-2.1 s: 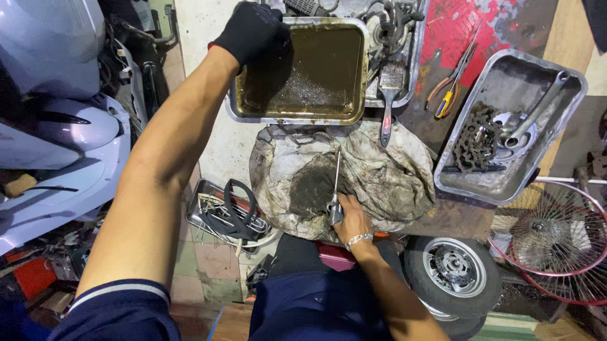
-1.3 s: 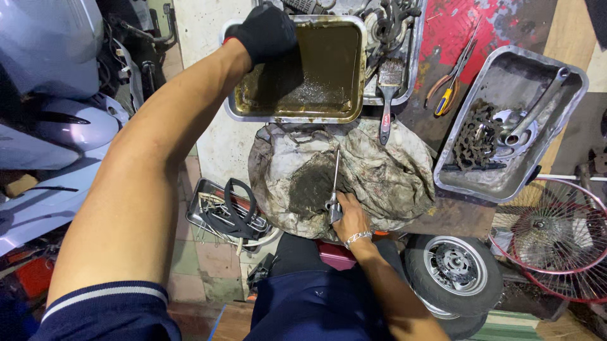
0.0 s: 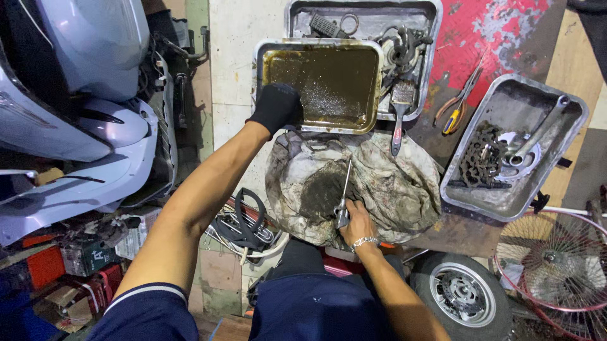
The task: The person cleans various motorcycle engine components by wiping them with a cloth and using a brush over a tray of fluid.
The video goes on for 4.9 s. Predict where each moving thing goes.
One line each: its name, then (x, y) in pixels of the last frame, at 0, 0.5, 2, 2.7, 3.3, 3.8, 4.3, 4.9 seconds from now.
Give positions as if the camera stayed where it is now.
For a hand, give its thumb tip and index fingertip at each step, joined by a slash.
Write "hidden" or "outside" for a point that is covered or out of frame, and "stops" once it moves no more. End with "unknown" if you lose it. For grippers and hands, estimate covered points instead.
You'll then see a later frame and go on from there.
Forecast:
air blow gun with orange hose: (342, 210) (341, 212) (360, 230) (342, 232) (344, 234) (389, 236) (446, 121) (439, 111)
metal caliper brake: (402, 47) (402, 47) (402, 47) (402, 47) (402, 47) (402, 47) (397, 26) (390, 1)
small metal ring part: hidden hidden (303, 188) (317, 182) (321, 182) hidden hidden hidden
left hand: (296, 104)/(291, 103) (300, 105)/(297, 102) (308, 197)/(304, 188) (321, 187)/(321, 182) (320, 189)/(321, 182) (336, 190)/(330, 173) (419, 60)/(440, 41) (412, 36)/(422, 11)
right hand: (344, 223)/(346, 201) (341, 222)/(344, 202) (357, 244)/(363, 220) (335, 234)/(346, 231) (338, 237)/(349, 230) (381, 232)/(392, 222) (433, 119)/(439, 122) (433, 108)/(442, 105)

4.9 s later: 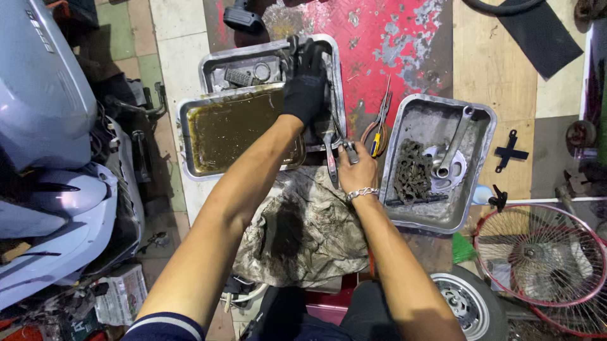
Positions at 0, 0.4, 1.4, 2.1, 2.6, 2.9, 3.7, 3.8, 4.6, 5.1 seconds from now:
air blow gun with orange hose: (349, 150) (352, 148) (354, 150) (360, 238) (275, 273) (247, 259) (242, 208) (262, 222) (258, 246) (258, 246)
yellow-handled screwdriver: (378, 136) (378, 136) (378, 136) (378, 136) (378, 136) (378, 136) (378, 136) (378, 136) (385, 122) (263, 166)
metal caliper brake: (292, 57) (294, 62) (285, 68) stops
left hand: (320, 82)/(322, 61) (330, 86)/(330, 85) (335, 82)/(332, 83) (392, 157)/(394, 147) (217, 199)/(212, 196) (203, 181)/(202, 180) (202, 176)/(188, 163) (209, 183)/(194, 169) (244, 231)/(238, 220) (204, 179)/(193, 165)
right hand: (341, 148)/(353, 143) (343, 147)/(355, 143) (345, 146)/(354, 145) (349, 230)/(358, 223) (271, 269)/(278, 257) (244, 255)/(251, 243) (238, 210)/(250, 200) (257, 223)/(270, 209) (368, 141)/(384, 129) (264, 172)/(257, 162)

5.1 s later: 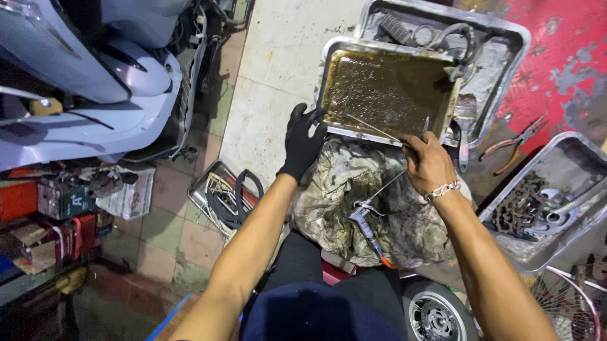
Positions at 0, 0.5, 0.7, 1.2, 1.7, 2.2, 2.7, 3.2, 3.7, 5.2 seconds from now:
dirty stained rag: (375, 204) (375, 204) (375, 204) (375, 204) (375, 204) (375, 204) (375, 204) (375, 204) (396, 199) (402, 174)
yellow-handled screwdriver: (406, 144) (392, 138) (388, 139) (389, 140) (414, 146) (417, 196) (413, 236) (423, 227) stops
small metal ring part: hidden (320, 122) (317, 120) hidden hidden hidden hidden (313, 197) (320, 193) (345, 170)
left hand: (325, 127)/(321, 109) (330, 125)/(329, 107) (323, 124)/(326, 108) (326, 138)/(326, 119) (328, 138)/(328, 123) (336, 138)/(341, 123) (332, 145)/(334, 141) (322, 205)/(322, 188) (322, 198)/(320, 188) (338, 180)/(339, 178)
right hand: (407, 151)/(404, 137) (397, 147)/(391, 134) (394, 150)/(385, 136) (396, 147)/(386, 135) (412, 152)/(409, 140) (416, 201)/(421, 191) (411, 236)/(418, 229) (335, 215)/(348, 191) (342, 199)/(342, 185) (354, 171)/(360, 160)

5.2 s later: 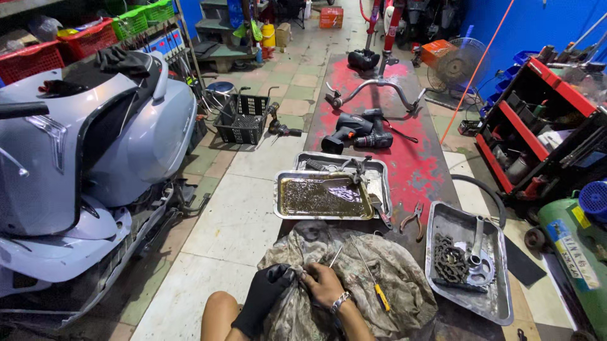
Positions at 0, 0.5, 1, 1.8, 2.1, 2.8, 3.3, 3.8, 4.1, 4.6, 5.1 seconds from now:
air blow gun with orange hose: (329, 267) (329, 267) (329, 267) (329, 267) (329, 267) (329, 267) (329, 267) (329, 267) (329, 267) (360, 330) outside
dirty stained rag: (346, 282) (347, 281) (348, 274) (348, 281) (341, 289) (346, 296) (344, 296) (349, 299) (356, 296) stops
yellow-handled screwdriver: (378, 292) (378, 292) (378, 292) (378, 292) (378, 292) (378, 292) (378, 292) (378, 292) (378, 292) (397, 323) outside
small metal ring part: (295, 273) (295, 274) (296, 272) (298, 269) (298, 270) (306, 278) hidden hidden hidden hidden hidden
left hand: (290, 276)/(291, 278) (290, 275)/(291, 275) (288, 267)/(292, 267) (292, 273)/(295, 275) (291, 272)/(293, 270) (297, 277)/(300, 278) (304, 283)/(299, 263) (314, 300)/(306, 269) (328, 308)/(332, 292) (351, 327)/(359, 316) (380, 326)/(383, 290)
right hand: (303, 277)/(306, 269) (301, 279)/(304, 272) (305, 269)/(309, 264) (305, 271)/(306, 268) (309, 267)/(311, 262) (312, 284)/(315, 281) (371, 286)/(373, 285) (445, 293)/(453, 293) (373, 319)/(382, 306) (386, 324)/(396, 325) outside

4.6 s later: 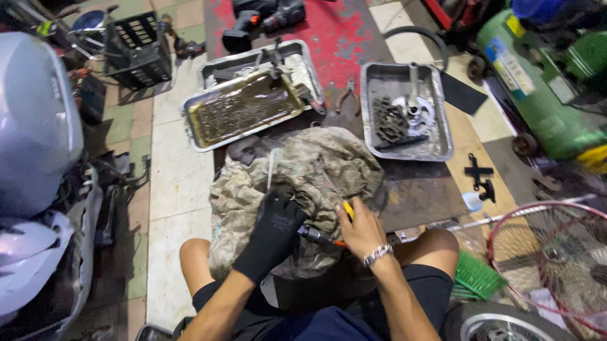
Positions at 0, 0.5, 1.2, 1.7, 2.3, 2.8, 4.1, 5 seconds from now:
shallow metal tray of brown fluid: (243, 106) (243, 106) (243, 106) (243, 106) (243, 106) (243, 106) (232, 150) (245, 174)
air blow gun with orange hose: (305, 230) (432, 246) outside (539, 118) hidden hidden hidden hidden
dirty stained rag: (296, 199) (297, 201) (295, 201) (296, 198) (287, 209) (300, 216) stops
yellow-handled screwdriver: (346, 207) (453, 261) outside (555, 128) (440, 167) (324, 205) (359, 235) (359, 235)
metal caliper brake: (273, 59) (273, 59) (273, 59) (273, 59) (273, 59) (273, 59) (273, 59) (285, 110)
left hand: (299, 230)/(303, 218) (327, 217)/(317, 184) (312, 219)/(307, 195) (314, 221)/(307, 198) (304, 221)/(298, 199) (227, 203)/(215, 184) (178, 182)/(185, 185) (174, 190)/(184, 196)
right hand: (337, 212)/(348, 209) (426, 246)/(436, 246) outside (540, 114)/(554, 123) (454, 146)/(439, 166) (319, 210)/(320, 192) (301, 218)/(325, 205) (310, 115)/(309, 119)

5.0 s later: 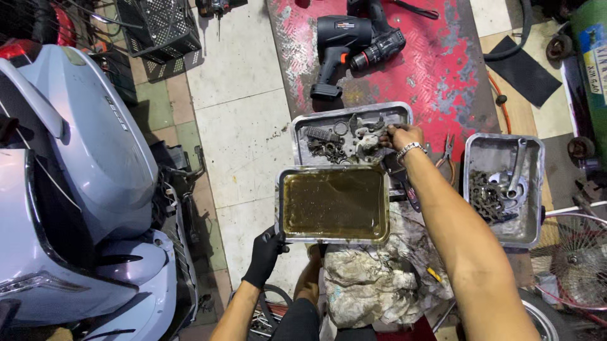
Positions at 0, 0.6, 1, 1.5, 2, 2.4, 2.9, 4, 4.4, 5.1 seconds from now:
shallow metal tray of brown fluid: (333, 205) (376, 258) (387, 265) stops
yellow-handled screwdriver: (432, 273) (432, 273) (432, 273) (432, 273) (432, 273) (432, 273) (432, 273) (432, 273) (441, 290) (446, 324)
metal caliper brake: (372, 134) (452, 174) (455, 231) (454, 284) (450, 289) (502, 241) (502, 206) stops
flat dark ring wrench: hidden (333, 177) (333, 177) (333, 177) (333, 177) (333, 177) (333, 177) (336, 186) (362, 227) (318, 264)
left hand: (281, 233)/(287, 233) (323, 270)/(325, 263) (334, 262)/(322, 244) (414, 294)/(411, 270) (410, 287)/(413, 284) (409, 287)/(409, 272) (386, 293)/(386, 282) (317, 197)/(314, 189) (348, 240)/(337, 244) (320, 277)/(309, 269)
right hand: (391, 125)/(388, 128) (463, 187)/(452, 186) (471, 236)/(463, 235) (468, 282)/(453, 281) (501, 302)/(466, 307) (507, 246)/(494, 247) (481, 220)/(459, 226) (395, 293)/(395, 291) (439, 297)/(447, 285) (433, 316)/(425, 323)

